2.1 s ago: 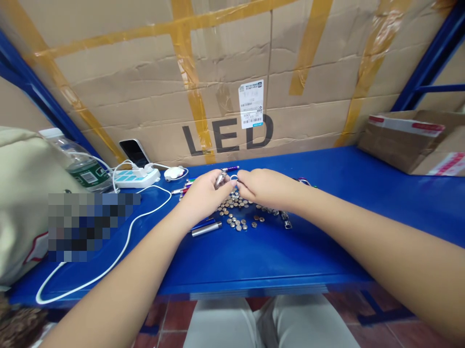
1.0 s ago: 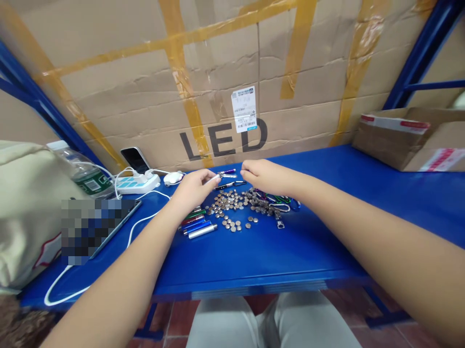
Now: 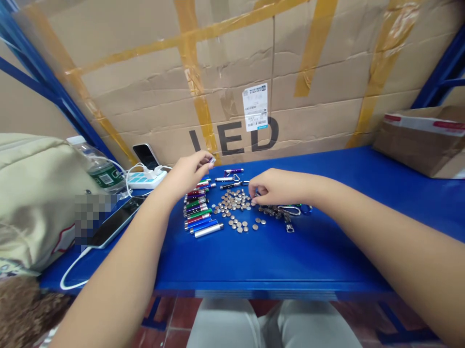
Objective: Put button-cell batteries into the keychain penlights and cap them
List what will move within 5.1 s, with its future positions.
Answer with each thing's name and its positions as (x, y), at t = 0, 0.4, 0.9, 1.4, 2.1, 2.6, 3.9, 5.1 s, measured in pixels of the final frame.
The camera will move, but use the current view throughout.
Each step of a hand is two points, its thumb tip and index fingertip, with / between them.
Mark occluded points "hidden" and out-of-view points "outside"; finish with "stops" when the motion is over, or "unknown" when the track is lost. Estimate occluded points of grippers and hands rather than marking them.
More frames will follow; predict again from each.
purple penlight: (209, 162) (228, 178) (230, 183) stops
silver button-cell battery: hidden hidden hidden (244, 197) (241, 181) (239, 182) hidden hidden
left hand: (213, 166)/(214, 164) (232, 182)/(239, 177) (234, 186)/(239, 183) (236, 187)/(240, 186) (243, 191)/(245, 187) (242, 190)/(241, 186) (234, 190)/(239, 188) (234, 189)/(236, 185)
right hand: (256, 201)/(254, 202) (252, 205)/(249, 207) (252, 204)/(248, 208) (250, 202)/(247, 204) (245, 182)/(243, 179) (244, 184)/(243, 175) (246, 203)/(245, 204) (252, 208)/(250, 209)

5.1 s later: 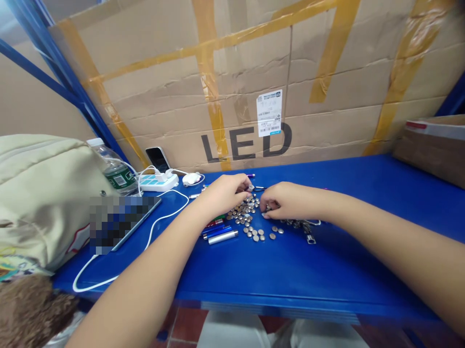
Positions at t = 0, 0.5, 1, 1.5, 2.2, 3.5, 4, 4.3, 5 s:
purple penlight: (247, 189) (249, 190) (249, 190) (249, 190) (250, 192) (252, 191) (252, 187) (251, 184) (260, 177)
silver button-cell battery: hidden (263, 210) (256, 190) hidden hidden hidden hidden hidden hidden
silver button-cell battery: hidden hidden hidden (273, 211) (260, 192) hidden hidden hidden hidden
silver penlight end cap: hidden hidden hidden hidden hidden (275, 211) (264, 181) (262, 180) (267, 175)
left hand: (249, 194)/(250, 191) (250, 196)/(252, 193) (253, 198)/(254, 195) (249, 196)/(251, 193) (255, 200)/(254, 199) (256, 196)/(261, 194) (261, 190)/(264, 190) (259, 186)/(263, 187) (256, 180)/(265, 173)
right hand: (268, 215)/(265, 216) (267, 211)/(267, 217) (256, 188)/(258, 191) (277, 215)/(275, 213) (262, 194)/(263, 195) (282, 211)/(283, 214) (264, 182)/(267, 181) (265, 183)/(268, 184) (265, 175)/(271, 180)

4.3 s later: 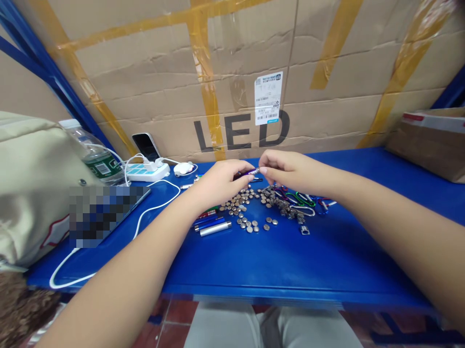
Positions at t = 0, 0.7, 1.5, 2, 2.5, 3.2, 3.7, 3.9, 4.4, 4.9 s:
purple penlight: (246, 174) (255, 167) (252, 168) (244, 167) (244, 167) (243, 166) (247, 165) (247, 166) (247, 166) (241, 168)
left hand: (253, 177)/(258, 177) (251, 169)/(261, 163) (253, 171)/(262, 166) (251, 170)/(258, 165) (254, 169)/(259, 164) (254, 167)/(258, 164) (256, 166)/(260, 167) (256, 168)/(261, 167) (256, 169)/(262, 163) (258, 169)/(259, 167)
right hand: (260, 173)/(263, 174) (260, 165)/(267, 170) (258, 156)/(266, 178) (260, 165)/(265, 178) (258, 160)/(269, 173) (257, 159)/(266, 171) (260, 163)/(266, 173) (261, 161)/(270, 177) (262, 161)/(272, 178) (265, 165)/(271, 171)

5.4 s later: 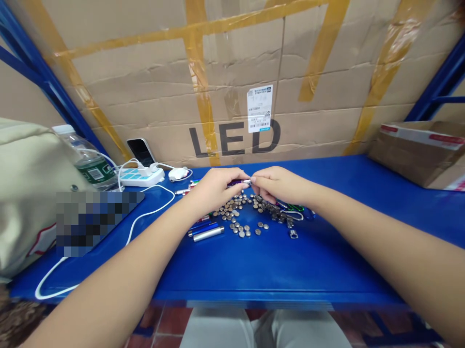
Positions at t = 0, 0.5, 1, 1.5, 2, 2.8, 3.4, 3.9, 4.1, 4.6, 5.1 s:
purple penlight: (238, 182) (235, 180) (238, 178) (232, 175) (237, 177) (234, 175) (239, 175) (238, 173) (229, 176) (221, 175) (221, 173)
silver penlight end cap: (250, 181) (249, 179) (247, 177) (243, 170) (245, 172) (242, 169) (241, 171) (240, 172) (239, 173) hidden hidden
purple carabiner clip: hidden hidden hidden (275, 190) (258, 179) (248, 179) (250, 170) (249, 169) (247, 174) (232, 174) (233, 175)
left hand: (245, 184)/(250, 183) (248, 181)/(249, 182) (246, 180)/(247, 181) (242, 174)/(242, 174) (247, 176)/(248, 176) (246, 174)/(233, 184) (248, 177)/(245, 184) (245, 175)/(243, 182) (237, 174)/(236, 177) (215, 174)/(221, 163) (208, 186)/(204, 188)
right hand: (251, 180)/(259, 194) (249, 175)/(257, 186) (248, 171)/(255, 188) (269, 194)/(280, 198) (257, 184)/(268, 188) (251, 180)/(255, 184) (252, 173)/(261, 186) (253, 174)/(264, 187) (252, 174)/(263, 186) (255, 182)/(256, 187) (254, 197)/(253, 197)

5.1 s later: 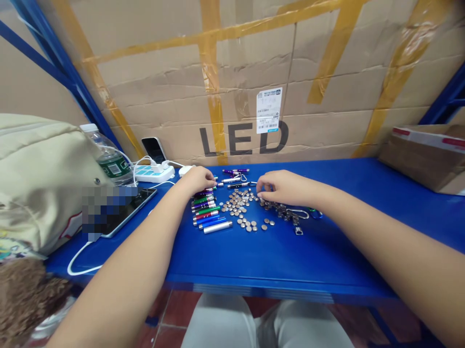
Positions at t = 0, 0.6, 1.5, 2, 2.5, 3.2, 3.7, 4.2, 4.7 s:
purple penlight: hidden (214, 181) (242, 181) (244, 185) stops
silver button-cell battery: hidden (272, 222) (272, 222) (272, 222) (272, 222) (268, 222) (255, 185) (250, 186) hidden
left hand: (216, 184)/(213, 185) (216, 185)/(214, 187) (242, 188)/(247, 183) (245, 193)/(251, 192) (246, 194)/(250, 190) (244, 195)/(251, 188) (245, 197)/(251, 192) (246, 197)/(251, 193) (243, 193)/(248, 186)
right hand: (262, 195)/(260, 195) (270, 209)/(267, 210) (260, 203)/(260, 203) (253, 187)/(252, 185) (254, 187)/(250, 180) (272, 224)/(269, 223) (257, 191)/(258, 187) (254, 189)/(252, 184) (249, 208)/(245, 212)

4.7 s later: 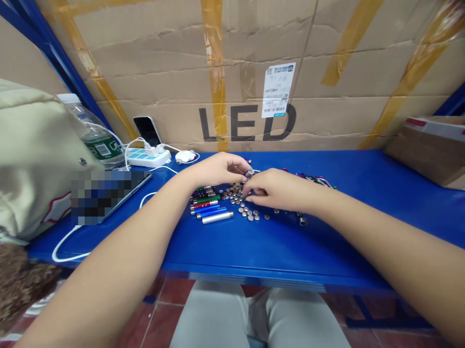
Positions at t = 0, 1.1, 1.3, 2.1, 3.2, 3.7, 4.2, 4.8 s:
silver button-cell battery: hidden (249, 194) (254, 179) hidden hidden hidden hidden hidden
silver button-cell battery: hidden hidden hidden hidden hidden (284, 201) (259, 174) (254, 174)
right hand: (251, 197)/(246, 201) (254, 196)/(251, 200) (257, 182)/(255, 185) (260, 198)/(260, 199) (271, 187)/(272, 186) (290, 201)/(288, 205) (262, 179)/(263, 179) (256, 176)/(260, 176)

